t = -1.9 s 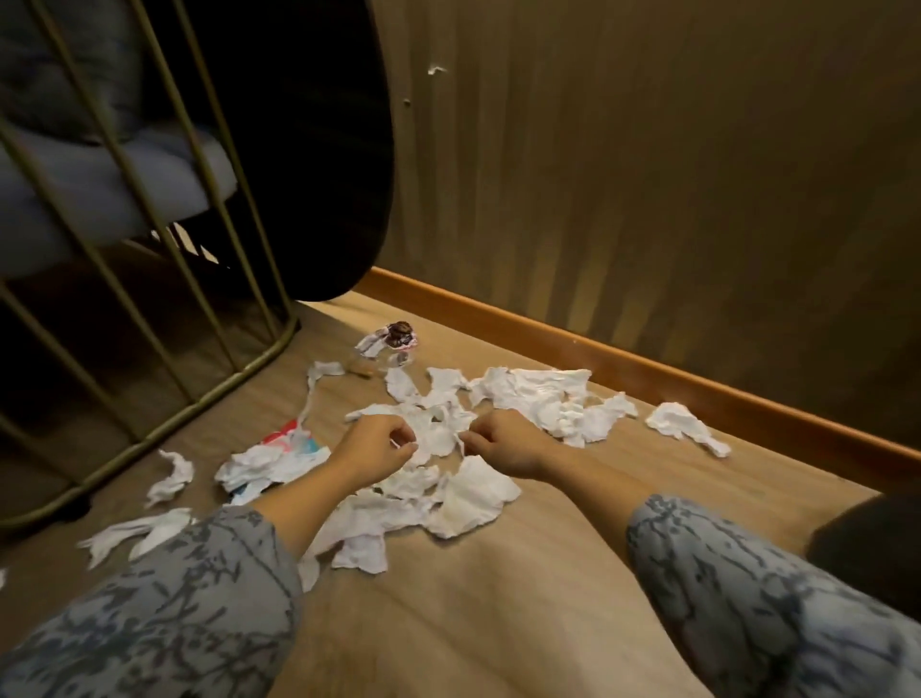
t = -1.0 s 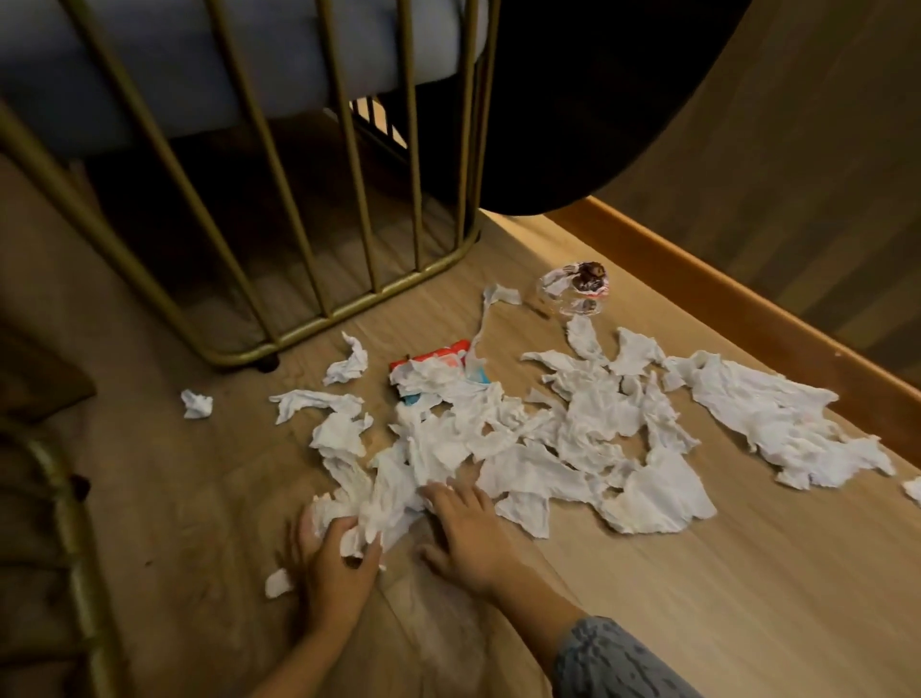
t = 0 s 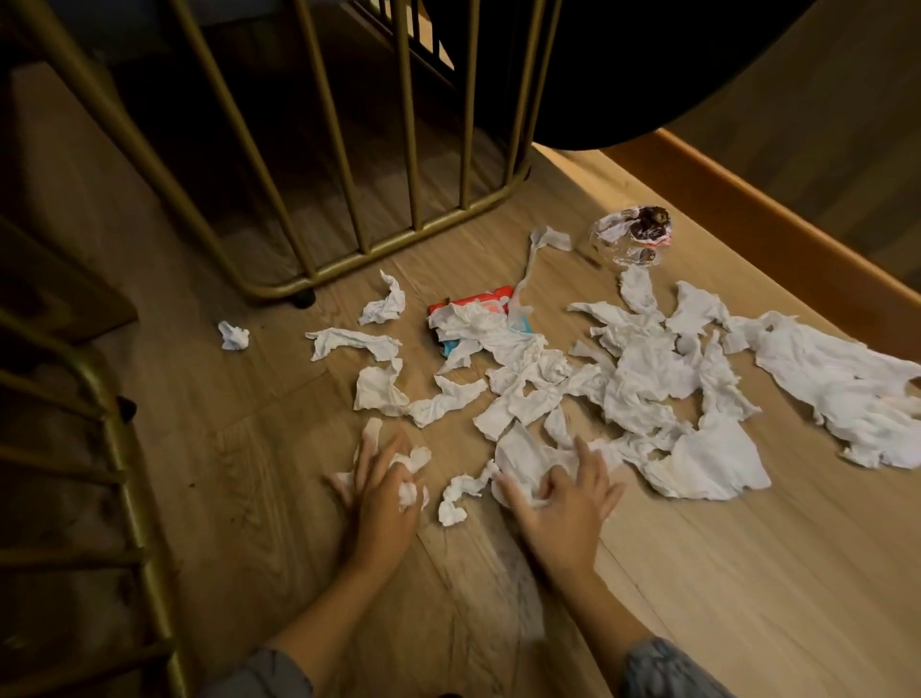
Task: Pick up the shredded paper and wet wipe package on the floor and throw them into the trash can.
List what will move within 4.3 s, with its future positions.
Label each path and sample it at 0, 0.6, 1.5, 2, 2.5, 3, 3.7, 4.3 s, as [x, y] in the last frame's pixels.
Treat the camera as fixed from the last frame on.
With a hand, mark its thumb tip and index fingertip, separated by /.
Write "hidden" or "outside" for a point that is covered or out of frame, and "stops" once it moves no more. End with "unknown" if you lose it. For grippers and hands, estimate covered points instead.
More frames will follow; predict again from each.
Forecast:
bunch of white paper scraps: [386, 468] [389, 390] [677, 292] outside hidden hidden hidden hidden
bunch of white paper scraps: [530, 468] [467, 477] [742, 373] outside hidden hidden hidden hidden
bunch of white paper scraps: [482, 334] [482, 334] [482, 334] [482, 334] [482, 334] [482, 334] [482, 334] [501, 378]
bunch of white paper scraps: [530, 386] [530, 386] [530, 386] [530, 386] [530, 386] [530, 386] [530, 386] [599, 392]
left hand: [424, 484]/[417, 488] [413, 413]/[418, 383] [722, 302]/[650, 314] outside unknown
right hand: [508, 473]/[538, 505] [485, 476]/[463, 454] [726, 363]/[747, 362] outside unknown

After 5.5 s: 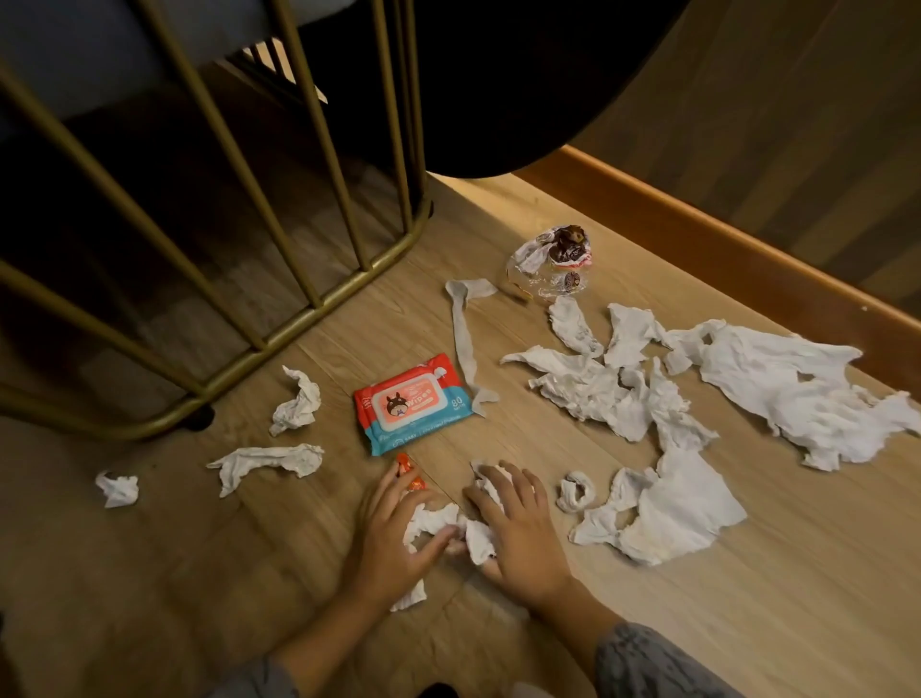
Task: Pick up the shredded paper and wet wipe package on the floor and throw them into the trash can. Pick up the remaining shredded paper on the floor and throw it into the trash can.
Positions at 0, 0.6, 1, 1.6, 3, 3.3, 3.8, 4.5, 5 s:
red and blue wet wipe package: [413, 404] [413, 404] [413, 404] [413, 404] [413, 404] [413, 404] [394, 409] [352, 429] [420, 423]
bunch of white paper scraps: [424, 540] [523, 327] outside hidden hidden hidden hidden hidden hidden
bunch of white paper scraps: [482, 521] [570, 357] outside hidden hidden hidden hidden hidden hidden
bunch of small white paper scraps: [266, 462] [266, 462] [266, 462] [266, 462] [266, 462] [266, 462] [280, 427] [183, 483] [354, 458]
left hand: [451, 524]/[438, 496] [531, 329]/[543, 312] outside unknown
right hand: [455, 535]/[463, 490] [551, 374]/[581, 370] outside unknown

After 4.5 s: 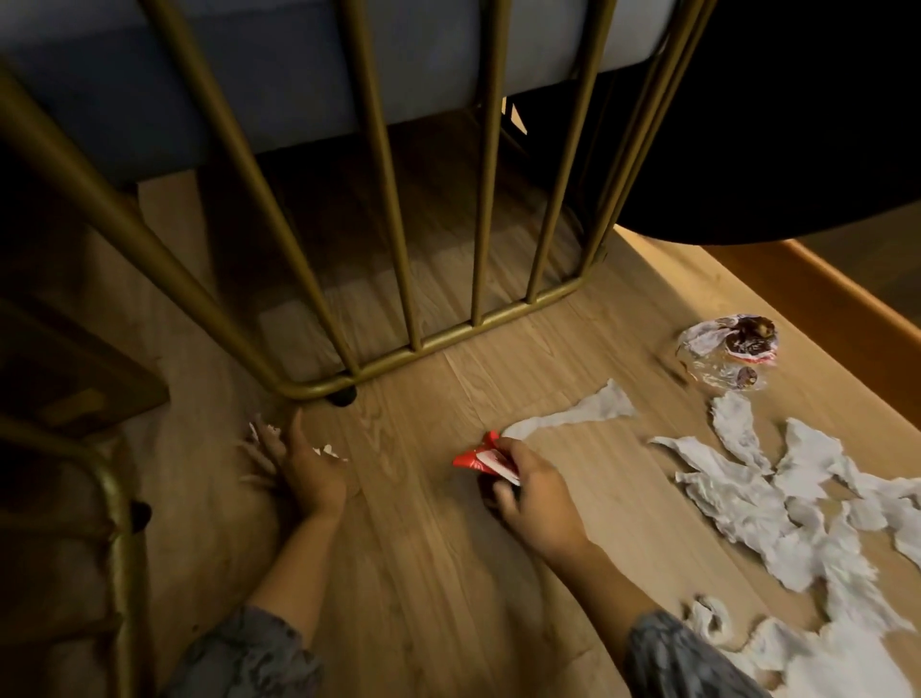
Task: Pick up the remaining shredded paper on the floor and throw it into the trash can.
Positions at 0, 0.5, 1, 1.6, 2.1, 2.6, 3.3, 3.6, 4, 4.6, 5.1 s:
red and blue wet wipe package: [486, 461] [557, 480] [848, 482] outside hidden hidden hidden hidden hidden hidden hidden
bunch of small white paper scraps: [309, 448] [472, 487] [526, 477] outside hidden hidden hidden hidden hidden hidden hidden
bunch of white paper scraps: [741, 499] [741, 499] [741, 499] [741, 499] [741, 499] [741, 499] [741, 499] [741, 499] [741, 499] [718, 484] [677, 490]
bunch of white paper scraps: [835, 659] [835, 659] [835, 659] [835, 659] [835, 659] [835, 659] [835, 659] [835, 659] outside [905, 680] [758, 574]
left hand: [326, 453]/[300, 419] [495, 472]/[481, 462] [537, 488]/[530, 468] outside unknown
right hand: [497, 482]/[493, 445] [570, 495]/[559, 468] [847, 507]/[853, 486] outside unknown

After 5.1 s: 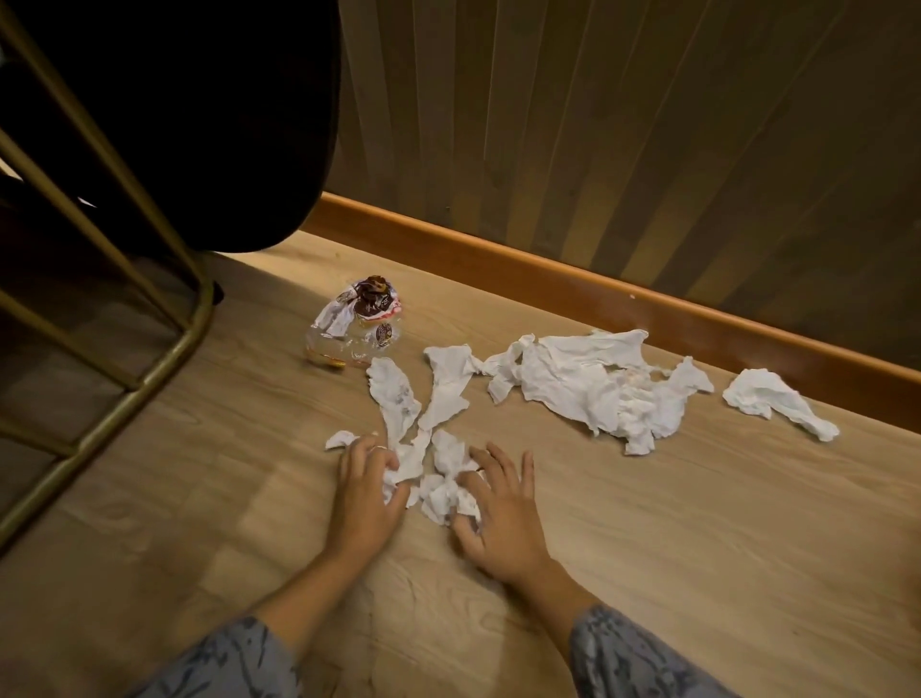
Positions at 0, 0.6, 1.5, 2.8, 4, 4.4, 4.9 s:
bunch of white paper scraps: [386, 461] [385, 408] [436, 417] outside hidden hidden hidden
bunch of white paper scraps: [455, 489] [489, 423] [540, 463] outside hidden hidden hidden
bunch of white paper scraps: [777, 400] [777, 400] [777, 400] [777, 400] [777, 400] [781, 398] [658, 391]
left hand: [407, 483]/[395, 468] [402, 422]/[388, 419] [460, 406]/[446, 433] outside [845, 383]/[852, 383] [552, 380]/[528, 361] [608, 399]/[575, 368]
right hand: [451, 513]/[456, 486] [478, 424]/[479, 411] [523, 470]/[537, 464] outside outside [732, 395]/[748, 370] [619, 411]/[627, 371]

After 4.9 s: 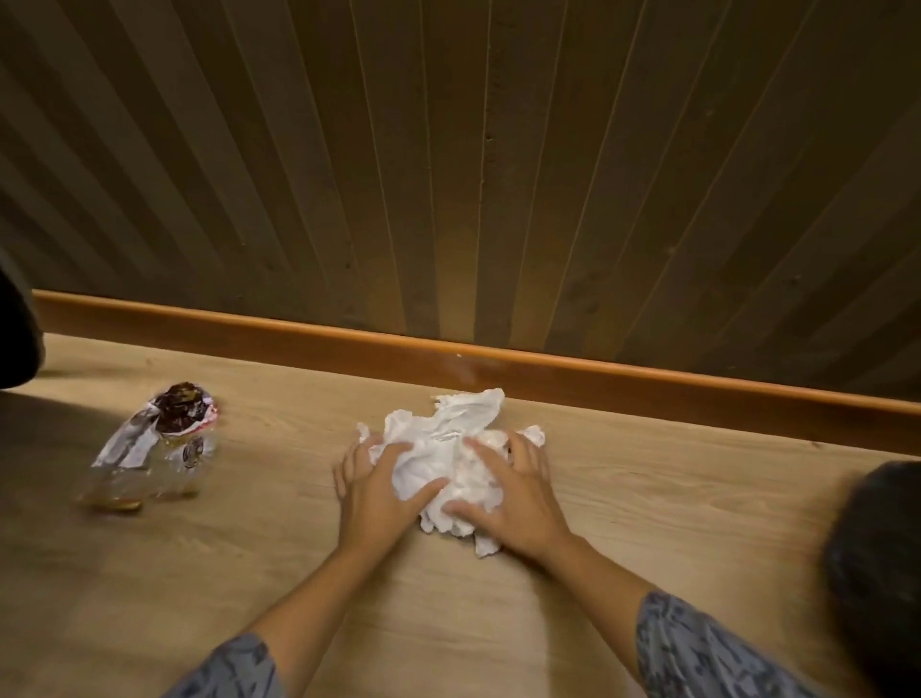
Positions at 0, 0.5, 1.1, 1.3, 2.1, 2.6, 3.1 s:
clear and brown snack wrapper: [155, 445] [155, 445] [155, 445] [155, 445] [216, 471] [265, 593] [710, 438]
bunch of large white paper scraps: [432, 458] [350, 500] [336, 512] [266, 464] [203, 502] [290, 563] [672, 353]
bunch of white paper scraps: [501, 458] [522, 476] [493, 513] [455, 424] [457, 494] [469, 624] outside
left hand: [444, 481]/[415, 448] [311, 515]/[330, 480] [337, 531]/[325, 531] [262, 464]/[275, 448] [228, 495]/[201, 492] [295, 579]/[284, 599] [816, 336]/[763, 335]
right hand: [451, 498]/[467, 441] [529, 499]/[508, 460] [486, 517]/[478, 504] [440, 441]/[436, 409] [448, 504]/[440, 486] [464, 633]/[448, 569] outside

